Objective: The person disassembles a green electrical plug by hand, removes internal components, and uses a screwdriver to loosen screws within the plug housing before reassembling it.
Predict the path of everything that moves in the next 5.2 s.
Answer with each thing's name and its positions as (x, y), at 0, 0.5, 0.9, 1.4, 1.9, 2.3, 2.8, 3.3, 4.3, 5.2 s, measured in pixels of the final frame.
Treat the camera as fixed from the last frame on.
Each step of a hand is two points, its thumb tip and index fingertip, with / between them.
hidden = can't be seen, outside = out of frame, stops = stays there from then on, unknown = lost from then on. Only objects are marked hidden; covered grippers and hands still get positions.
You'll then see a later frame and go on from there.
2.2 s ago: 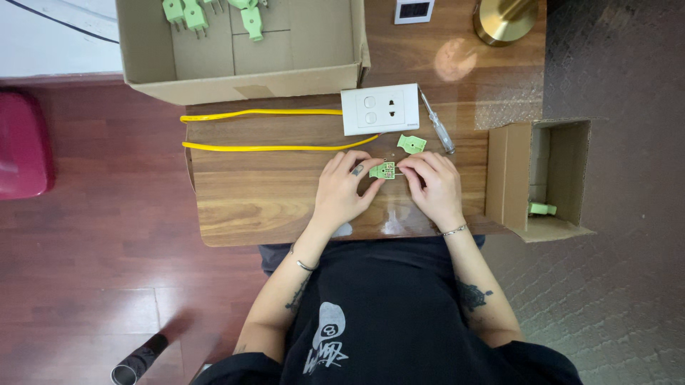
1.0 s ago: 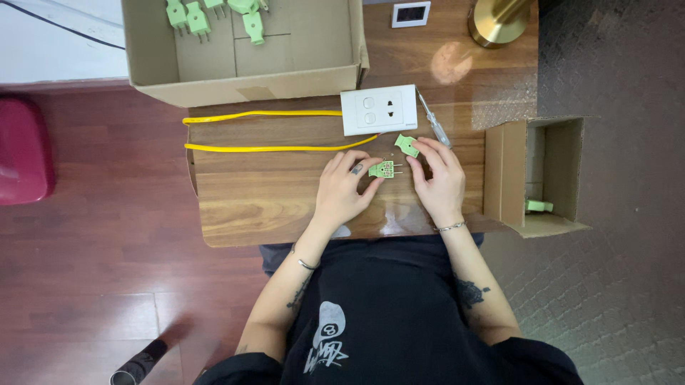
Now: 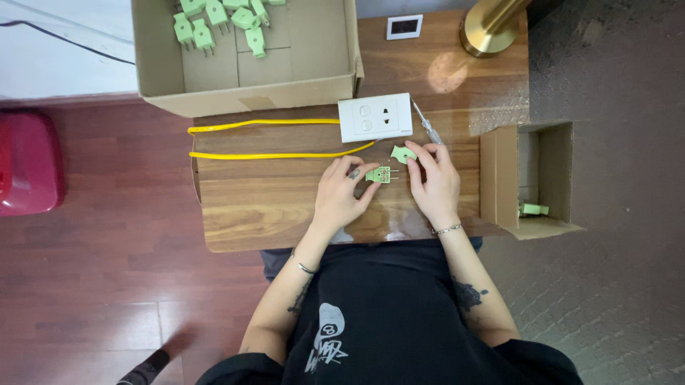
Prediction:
green plug cover: (404, 154) (403, 152) (397, 163) (403, 159) (398, 162) (381, 173) (379, 174) (379, 179) (380, 179) (379, 174)
left hand: (378, 183)/(379, 166) (377, 184)/(378, 166) (376, 184)/(378, 164) (376, 182)/(377, 165) (375, 184)/(376, 161) (373, 185)/(375, 157) (373, 184)/(376, 160) (377, 183)/(375, 174) (362, 172)/(376, 170) (360, 172)/(361, 168)
right hand: (409, 160)/(407, 145) (404, 163)/(411, 147) (408, 162)/(407, 156) (404, 165)/(410, 149) (396, 172)/(404, 154) (384, 183)/(385, 164) (381, 182)/(383, 166) (385, 181)/(385, 169) (384, 185)/(387, 169) (386, 179)/(388, 164)

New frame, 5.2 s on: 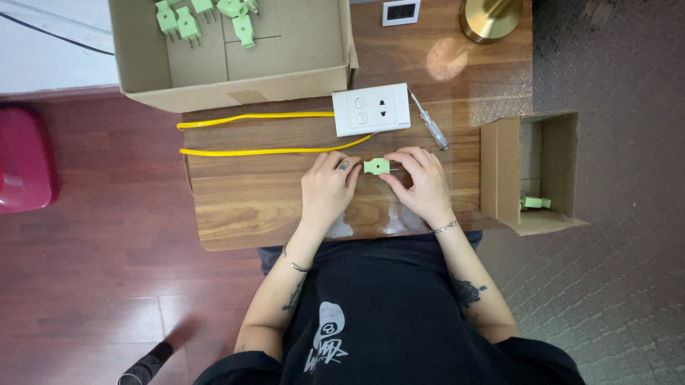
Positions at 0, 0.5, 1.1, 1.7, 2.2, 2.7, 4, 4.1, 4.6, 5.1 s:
green plug body with prongs: (377, 167) (378, 166) (382, 167) (381, 166) (381, 167) (378, 168) (364, 148) stops
green plug cover: (377, 168) (378, 167) (382, 168) (381, 168) (380, 168) (379, 169) (364, 148) stops
tiny metal screw: (387, 151) hidden hidden hidden hidden hidden (382, 143) (381, 143) (381, 145) (366, 154)
left hand: (357, 167)/(357, 162) (361, 169)/(358, 166) (376, 171)/(375, 167) (374, 177)/(376, 171) (365, 179)/(374, 169) (373, 178)/(375, 165) (364, 157)/(363, 149) stops
right hand: (384, 174)/(385, 158) (382, 173)/(385, 158) (385, 176)/(385, 159) (384, 174)/(385, 158) (383, 177)/(385, 158) (395, 162)/(389, 150) (385, 147)/(384, 145) (382, 146)/(381, 146) (386, 146)/(382, 145) (369, 155)/(367, 153)

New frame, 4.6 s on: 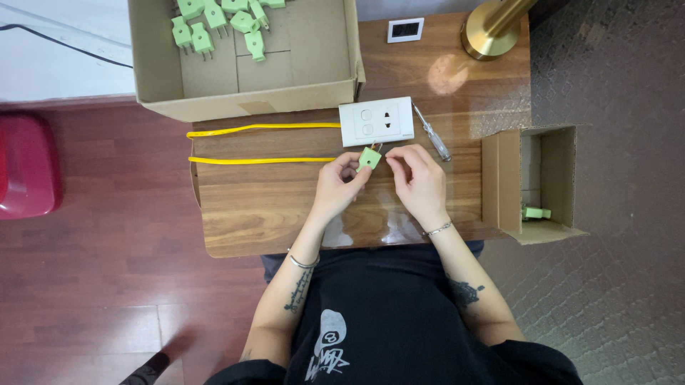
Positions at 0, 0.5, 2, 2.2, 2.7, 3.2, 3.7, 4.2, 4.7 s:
clear-handled screwdriver: (431, 134) (431, 134) (448, 147) (444, 162) (405, 184) (406, 182) (404, 181) stops
tiny metal screw: (386, 156) (372, 165) hidden hidden hidden hidden hidden hidden hidden
right hand: (391, 158)/(387, 157) (375, 166)/(372, 164) (450, 155)/(461, 153) (450, 173)/(458, 168) (412, 192)/(413, 187) (415, 192)/(413, 188) (414, 192)/(409, 187) (412, 194)/(408, 184) (408, 182)/(410, 170)

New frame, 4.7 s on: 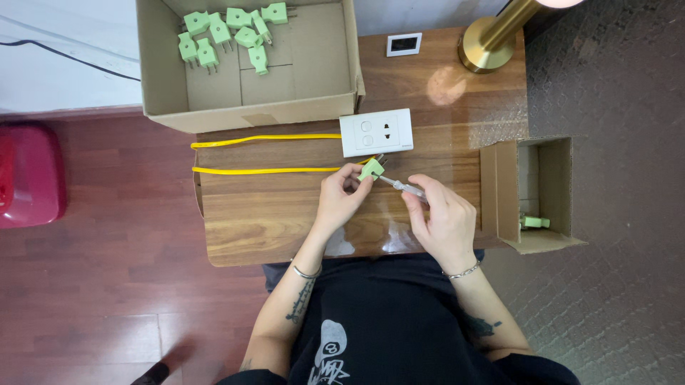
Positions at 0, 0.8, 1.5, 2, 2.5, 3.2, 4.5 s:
right hand: (408, 192)/(409, 181) (404, 196)/(408, 183) (407, 196)/(409, 185) (404, 197)/(406, 185) (406, 194)/(409, 182) (399, 196)/(408, 193) (400, 197)/(412, 197)

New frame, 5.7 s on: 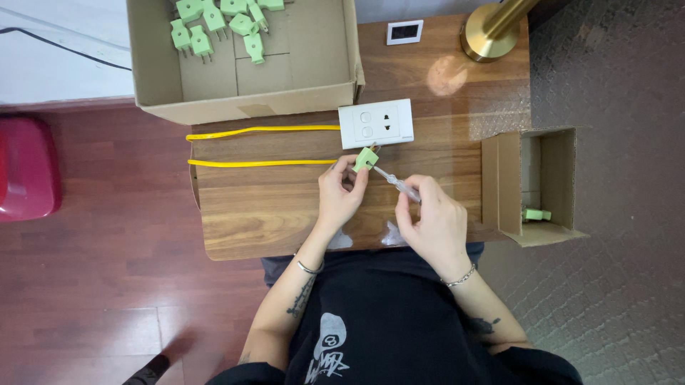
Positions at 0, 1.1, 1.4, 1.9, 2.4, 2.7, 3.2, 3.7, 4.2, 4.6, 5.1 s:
green plug body with prongs: (365, 159) (363, 166) (363, 166) (362, 165) (365, 160) (364, 159) (364, 163) (366, 167) (474, 187) hidden hidden
green plug cover: (365, 159) (363, 166) (363, 166) (362, 165) (365, 160) (364, 159) (364, 163) (366, 167) (474, 187) hidden hidden
clear-handled screwdriver: (397, 183) (396, 185) (394, 186) (394, 186) (404, 184) (441, 152) (432, 136) stops
left hand: (364, 169)/(363, 161) (361, 174)/(363, 165) (360, 174)/(362, 166) (359, 174)/(361, 165) (362, 171)/(362, 161) (357, 166)/(360, 159) (362, 173)/(360, 162) (363, 175)/(362, 165) (475, 197)/(473, 181) (559, 198)/(554, 196) (544, 203)/(548, 208)
right hand: (401, 194)/(405, 187) (400, 192)/(408, 191) (396, 191)/(409, 194) (397, 189)/(410, 195) (405, 190)/(412, 189) (438, 167)/(450, 170) (432, 148)/(444, 147) (427, 151)/(438, 146) (429, 149)/(438, 141) (450, 148)/(453, 145) (450, 147)/(453, 144)

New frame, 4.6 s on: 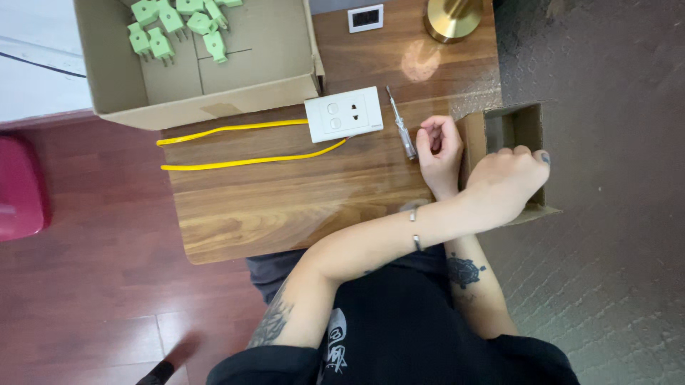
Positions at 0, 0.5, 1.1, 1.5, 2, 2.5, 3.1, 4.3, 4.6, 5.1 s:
green two-pin plug: (200, 24) (200, 24) (200, 24) (200, 24) hidden hidden (217, 22) (340, 162) (347, 160) (350, 160)
left hand: (531, 173)/(525, 171) (526, 179)/(530, 184) (526, 183)/(532, 191) (533, 154)/(527, 174) (238, 19)/(243, 15) (183, 35)/(211, 19) (204, 36)/(204, 6) (346, 172)/(335, 155) (349, 173)/(340, 155) (354, 171)/(347, 152)
right hand: (422, 132)/(424, 129) (421, 130)/(423, 127) (420, 130)/(421, 127) (417, 127)/(415, 123) (421, 127)/(420, 126) (419, 127)/(417, 125) (418, 128)/(416, 125) (415, 128)/(413, 124) stops

